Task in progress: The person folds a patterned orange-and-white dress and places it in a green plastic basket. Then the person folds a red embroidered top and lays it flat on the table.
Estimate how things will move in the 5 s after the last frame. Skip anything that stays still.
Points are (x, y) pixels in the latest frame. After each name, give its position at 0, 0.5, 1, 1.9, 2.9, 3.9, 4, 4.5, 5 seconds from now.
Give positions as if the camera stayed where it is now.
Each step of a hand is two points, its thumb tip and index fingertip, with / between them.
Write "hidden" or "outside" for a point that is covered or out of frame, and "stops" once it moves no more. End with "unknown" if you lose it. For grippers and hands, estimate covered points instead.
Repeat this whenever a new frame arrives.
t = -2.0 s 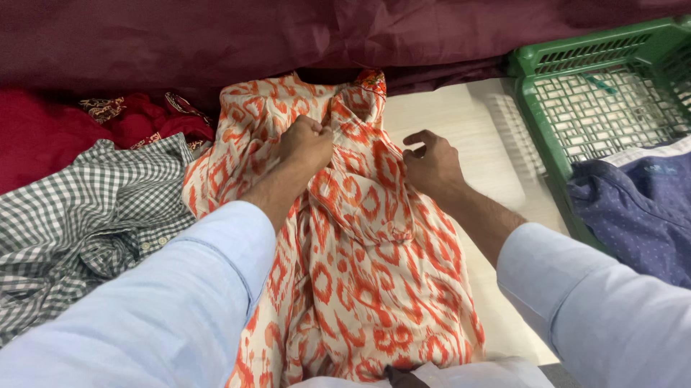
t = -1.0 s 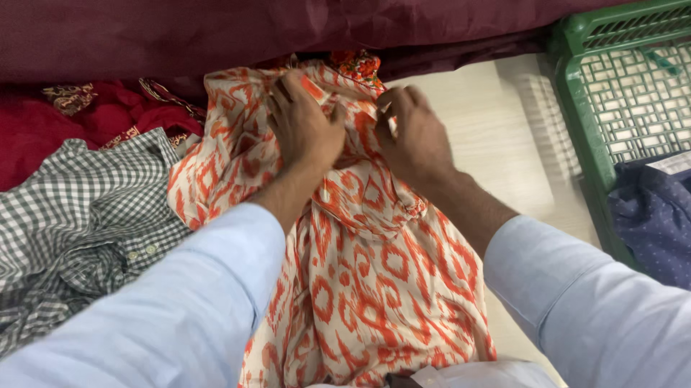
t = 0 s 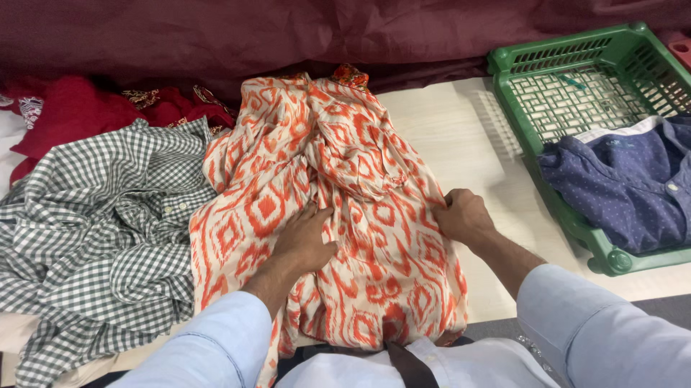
orange-and-white patterned dress: (337, 210) (354, 209) (342, 222) (392, 219) (371, 219) (378, 207) (376, 205) (364, 196) (373, 184)
left hand: (336, 246)/(328, 207) (377, 248)/(369, 211) (249, 239)/(209, 245) (368, 181)/(359, 153) (331, 261)/(307, 254) (359, 285)/(331, 216) (359, 268)/(325, 208) (243, 143)/(254, 157) (367, 128)/(371, 109)
right hand: (433, 210)/(443, 210) (473, 208)/(484, 210) (414, 208)/(428, 185) (387, 243)/(384, 250) (397, 243)/(392, 239) (392, 144)/(397, 167) (395, 156)/(406, 171) (378, 147)/(388, 131) (361, 73)/(360, 86)

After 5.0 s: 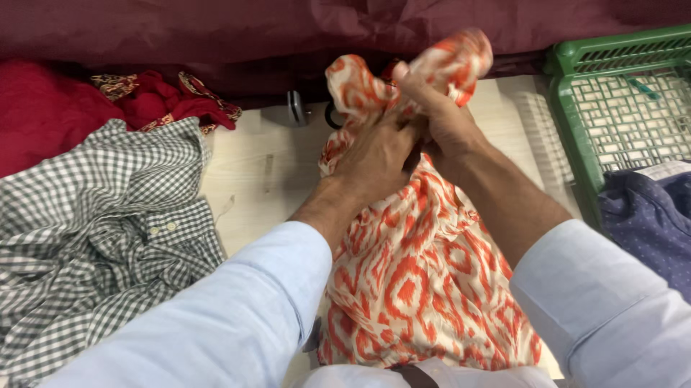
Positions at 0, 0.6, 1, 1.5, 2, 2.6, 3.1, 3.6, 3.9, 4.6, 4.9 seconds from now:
orange-and-white patterned dress: (416, 221) (410, 202) (403, 202) (407, 223) (425, 243) (434, 243) (435, 243) (431, 246) (433, 263) (437, 262) (431, 253)
left hand: (413, 151)/(422, 128) (341, 112)/(362, 87) (323, 87)/(279, 63) (352, 202)/(354, 184) (404, 268)/(388, 238) (398, 316)/(392, 247) (394, 335)/(386, 279) (401, 367)/(397, 347) (396, 383)/(384, 364) outside/(379, 376) (407, 285)/(393, 267)
right hand: (413, 77)/(406, 88) (415, 104)/(396, 88) (452, 81)/(470, 89) (395, 167)/(402, 166) (456, 210)/(470, 195) (453, 287)/(503, 247) (520, 260)/(546, 252) (527, 283)/(564, 248) (523, 277)/(547, 231) outside/(493, 369) (454, 278)/(456, 254)

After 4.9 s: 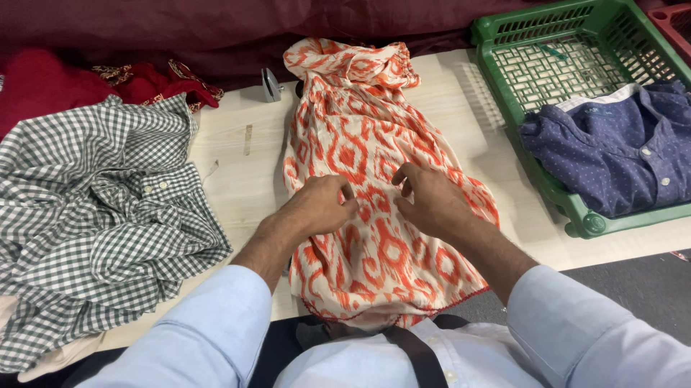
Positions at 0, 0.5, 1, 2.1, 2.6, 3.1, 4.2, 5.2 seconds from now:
orange-and-white patterned dress: (378, 185) (377, 187) (371, 176) (373, 172) (376, 168) (375, 167) (373, 175) (381, 186)
left hand: (358, 208)/(348, 201) (355, 205)/(346, 154) (341, 202)/(328, 135) (340, 202)/(324, 130) (339, 201)/(321, 124) (339, 201)/(321, 123) (342, 199)/(314, 124) (337, 205)/(290, 160)
right hand: (399, 206)/(400, 188) (407, 228)/(394, 194) (398, 232)/(387, 196) (375, 49)/(390, 73) (402, 72)/(404, 61) (398, 45)/(399, 27) (326, 113)/(341, 113) (421, 180)/(461, 161)

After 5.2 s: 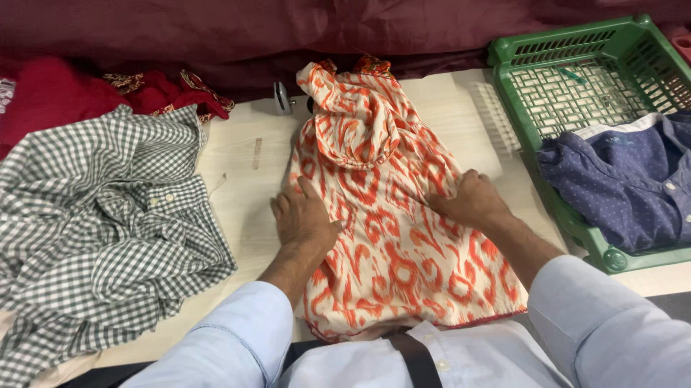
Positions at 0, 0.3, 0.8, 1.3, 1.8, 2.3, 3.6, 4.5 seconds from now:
orange-and-white patterned dress: (389, 205) (388, 208) (390, 212) (389, 212) (388, 182) (390, 183) (381, 178) (380, 180)
left hand: (343, 224)/(298, 177) (350, 261)/(316, 238) (377, 265)/(346, 235) (355, 264)/(358, 261) (315, 221)/(299, 202) (347, 186)/(320, 175) (323, 172)/(317, 172) (326, 145)/(317, 146)
right hand: (429, 200)/(471, 182) (446, 255)/(475, 232) (437, 243)/(442, 232) (456, 249)/(446, 252) (499, 174)/(473, 192) (455, 213)/(452, 212) (418, 175)/(435, 139) (420, 127)/(432, 108)

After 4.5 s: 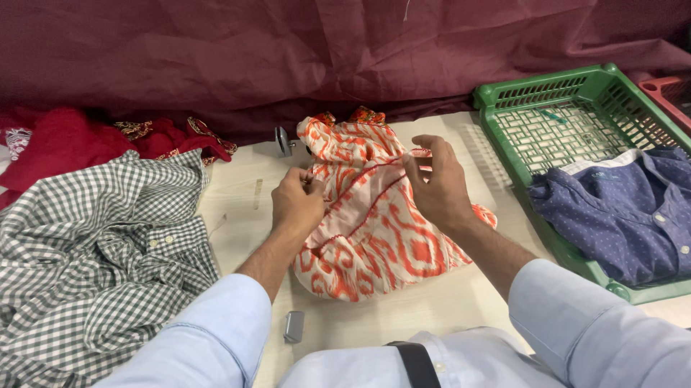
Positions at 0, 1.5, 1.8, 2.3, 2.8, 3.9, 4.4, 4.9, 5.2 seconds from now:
orange-and-white patterned dress: (373, 210) (380, 209) (376, 213) (378, 205) (379, 203) (381, 205) (373, 209) (380, 230) (382, 236)
left hand: (321, 179)/(312, 180) (360, 212)/(339, 199) (345, 254)/(335, 228) (356, 236)/(348, 221) (338, 195)/(332, 180) (363, 221)/(358, 190) (341, 246)/(334, 209) (338, 265)/(336, 233) (354, 264)/(342, 228)
right hand: (407, 161)/(416, 144) (400, 173)/(411, 157) (384, 223)/(380, 208) (389, 228)/(389, 215) (421, 178)/(430, 181) (393, 200)/(393, 181) (383, 225)/(388, 193) (392, 246)/(402, 214) (412, 259)/(410, 211)

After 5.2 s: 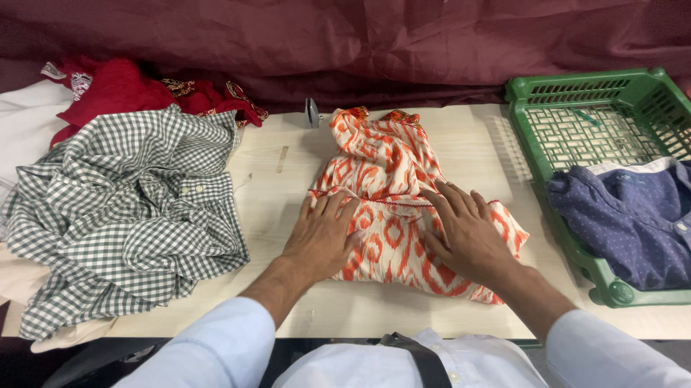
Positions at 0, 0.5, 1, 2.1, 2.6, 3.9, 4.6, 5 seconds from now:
orange-and-white patterned dress: (394, 210) (394, 204) (388, 203) (395, 204) (377, 202) (378, 199) (382, 181) (371, 176)
left hand: (363, 234)/(356, 197) (335, 260)/(347, 230) (322, 249)/(338, 225) (315, 205)/(318, 209) (302, 167)/(278, 174) (353, 200)/(342, 178) (330, 154)/(330, 144) (361, 168)/(349, 148)
right hand: (421, 235)/(425, 188) (436, 283)/(422, 219) (466, 269)/(439, 224) (478, 223)/(473, 210) (439, 165)/(457, 149) (377, 225)/(385, 191) (436, 155)/(438, 146) (394, 153)/(408, 122)

